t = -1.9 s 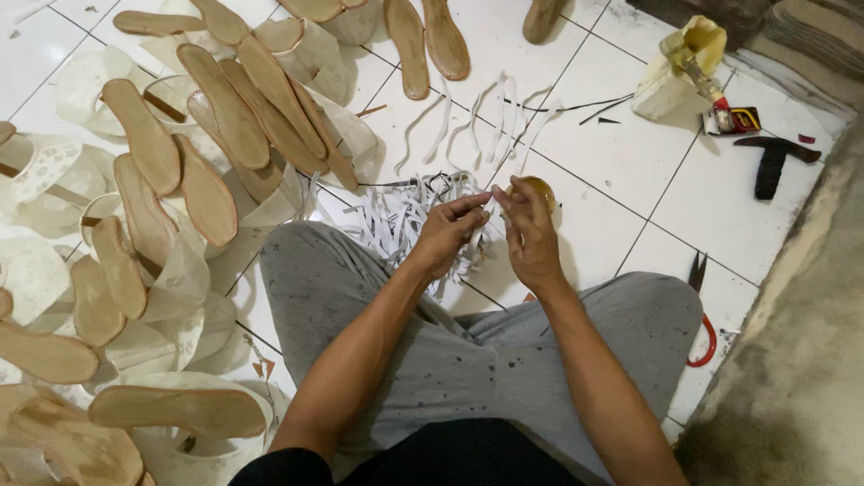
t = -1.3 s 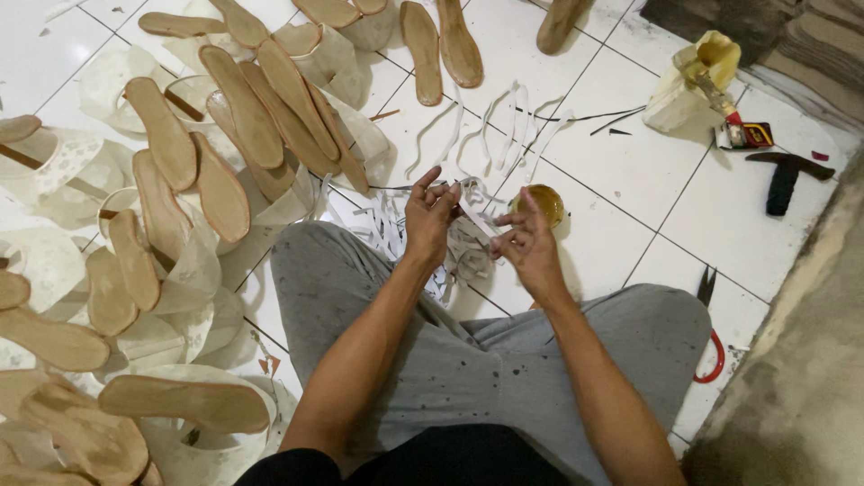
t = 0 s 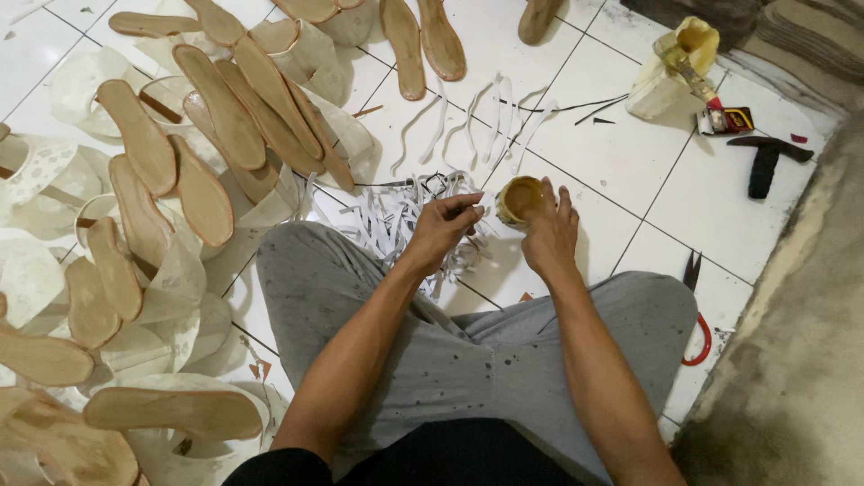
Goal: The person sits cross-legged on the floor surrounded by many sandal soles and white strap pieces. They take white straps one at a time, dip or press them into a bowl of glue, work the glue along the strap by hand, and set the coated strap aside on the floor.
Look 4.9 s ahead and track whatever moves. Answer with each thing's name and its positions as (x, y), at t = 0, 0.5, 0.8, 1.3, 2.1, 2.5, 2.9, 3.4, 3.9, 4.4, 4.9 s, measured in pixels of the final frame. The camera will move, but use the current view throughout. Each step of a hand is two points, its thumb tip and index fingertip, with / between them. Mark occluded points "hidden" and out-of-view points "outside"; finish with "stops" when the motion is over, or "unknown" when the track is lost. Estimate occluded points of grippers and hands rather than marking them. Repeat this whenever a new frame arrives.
white strap: (482, 220) (483, 212) (483, 208) (500, 231) (552, 149) (575, 135) stops
white strap: hidden hidden hidden hidden hidden (466, 174) (468, 191) (468, 214) (481, 210) (469, 224) (457, 212)
left hand: (481, 212)/(485, 200) (479, 210)/(486, 200) (476, 209)/(480, 194) (445, 188)/(433, 168) (467, 185)/(473, 179) (473, 167)/(471, 163) (466, 179)/(468, 169) (469, 213)/(471, 192) (472, 219)/(478, 198) (459, 203)/(452, 178) (446, 196)/(421, 172)
right hand: (538, 232)/(524, 215) (512, 225)/(493, 206) (522, 231)/(490, 196) (508, 211)/(563, 160) (561, 128)/(608, 80) (575, 136)/(594, 97) (555, 217)/(533, 182) (553, 224)/(531, 202) (517, 231)/(488, 191) (484, 238)/(495, 187) (467, 242)/(496, 177)

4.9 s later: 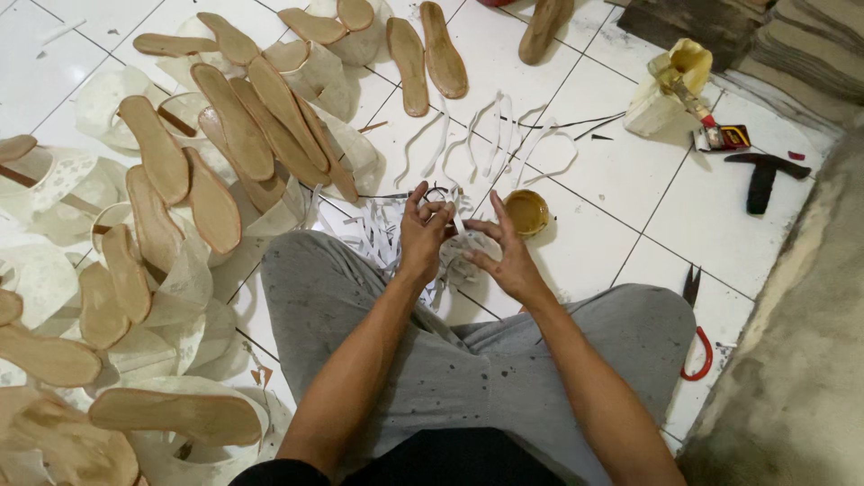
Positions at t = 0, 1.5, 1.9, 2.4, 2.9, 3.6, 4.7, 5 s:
white strap: (458, 225) (473, 224) (471, 224) (474, 227) (471, 224) (480, 231) (571, 160) (564, 178)
left hand: (447, 210)/(424, 187) (474, 228)/(478, 215) (469, 224)/(475, 213) (472, 226)/(476, 217) (474, 226)/(478, 216) (473, 228)/(460, 200) (454, 239)/(463, 227) (458, 247)/(460, 248)
right hand: (467, 254)/(496, 192) (507, 237)/(481, 208) (514, 233)/(484, 203) (544, 242)/(528, 211) (518, 243)/(485, 210) (482, 243)/(519, 185) (590, 168)/(614, 131) (578, 185)/(588, 155)

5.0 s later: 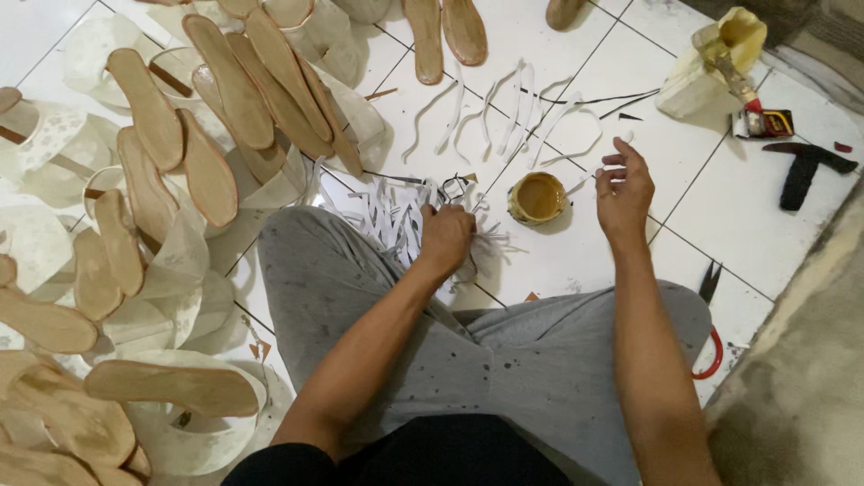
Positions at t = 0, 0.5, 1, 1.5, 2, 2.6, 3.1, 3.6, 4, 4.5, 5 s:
white strap: (470, 216) (479, 197) (490, 204) (495, 200) (504, 223) (486, 225) (483, 234) (487, 238) (492, 228) (473, 205) (514, 226)
left hand: (467, 230)/(469, 232) (481, 205)/(484, 186) (479, 197)/(476, 203) (488, 210)/(493, 208) (502, 225)/(508, 218) (491, 216)/(487, 197) (492, 219)/(490, 202) (498, 228)/(496, 202) (486, 209)/(474, 176) (440, 176)/(410, 154) (502, 224)/(510, 201)
right hand: (601, 171)/(617, 139) (533, 221)/(533, 187) (510, 214)/(497, 178) (508, 216)/(547, 163) (517, 213)/(552, 169) (557, 229)/(544, 209) (537, 223)/(506, 192) (540, 220)/(505, 191) (499, 222)/(539, 169) (506, 220)/(537, 178) (502, 228)/(518, 181)

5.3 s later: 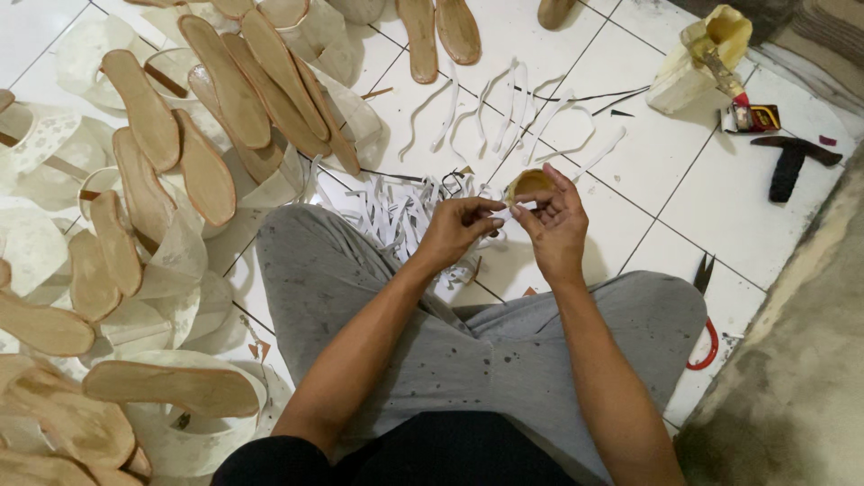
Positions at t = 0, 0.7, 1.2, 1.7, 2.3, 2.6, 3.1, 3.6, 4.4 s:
white strap: (504, 212) (507, 216) (486, 222) (484, 221) (483, 214) (487, 204) (520, 216) (631, 167) (615, 175)
left hand: (499, 223)/(503, 208) (500, 218)/(508, 207) (487, 210)/(489, 202) (485, 211)/(487, 198) (479, 201)/(478, 180) (489, 199)/(478, 163) (468, 187)/(459, 157) (466, 222)/(467, 199) (468, 176)/(470, 160)
right hand: (513, 209)/(544, 166) (515, 209)/(552, 164) (553, 225)/(534, 189) (533, 218)/(497, 191) (536, 210)/(518, 173) (482, 217)/(535, 159) (521, 203)/(587, 151) (655, 139)/(713, 120) (636, 154)/(653, 125)

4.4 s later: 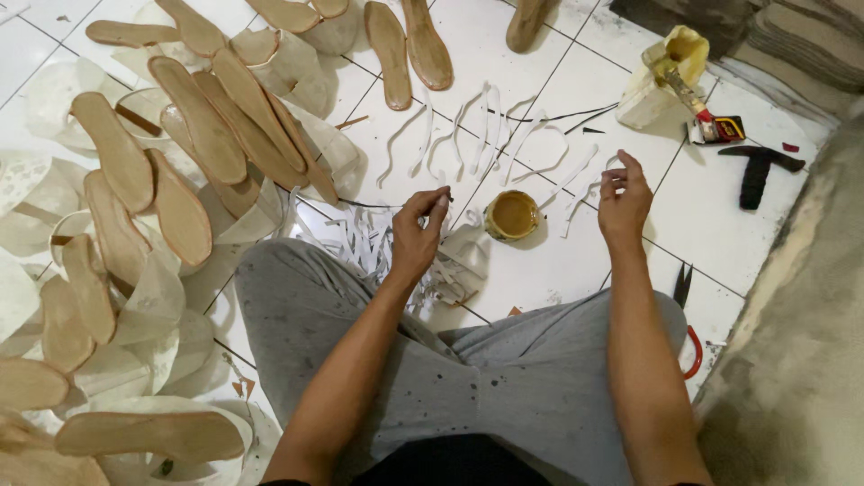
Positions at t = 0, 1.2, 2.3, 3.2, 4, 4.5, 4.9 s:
white strap: (443, 205) (416, 226) (436, 235) (436, 226) (441, 237) (425, 211) (400, 216)
left hand: (445, 203)/(446, 187) (410, 202)/(415, 200) (431, 215)/(426, 213) (431, 224)/(427, 210) (423, 237)/(417, 225) (367, 213)/(370, 204) (371, 189)/(374, 185)
right hand: (608, 172)/(622, 144) (457, 241)/(475, 187) (445, 251)/(474, 189) (449, 239)/(472, 193) (461, 240)/(486, 200) (479, 196)/(518, 171) (457, 168)/(494, 142)

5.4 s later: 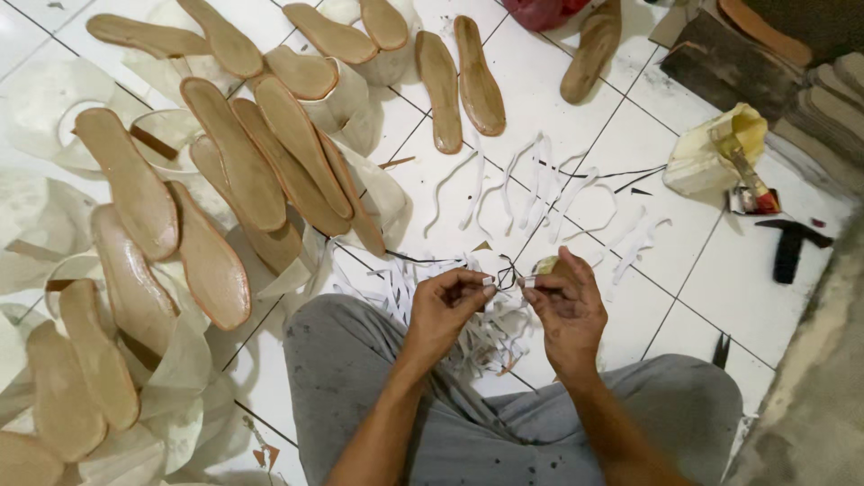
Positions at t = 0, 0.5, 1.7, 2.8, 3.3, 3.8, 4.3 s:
white strap: (506, 290) (603, 318) (515, 293) (487, 308) (503, 314) (508, 315) (513, 311)
left hand: (487, 294)/(487, 281) (607, 321)/(605, 314) (508, 296)/(510, 291) (494, 311)/(496, 294) (507, 315)/(508, 303) (509, 317)/(509, 304) (511, 325)/(507, 308)
right hand: (526, 292)/(561, 249) (604, 323)/(630, 276) (524, 300)/(565, 263) (588, 303)/(592, 272) (583, 331)/(558, 307) (564, 338)/(534, 304) (563, 330)/(521, 305)

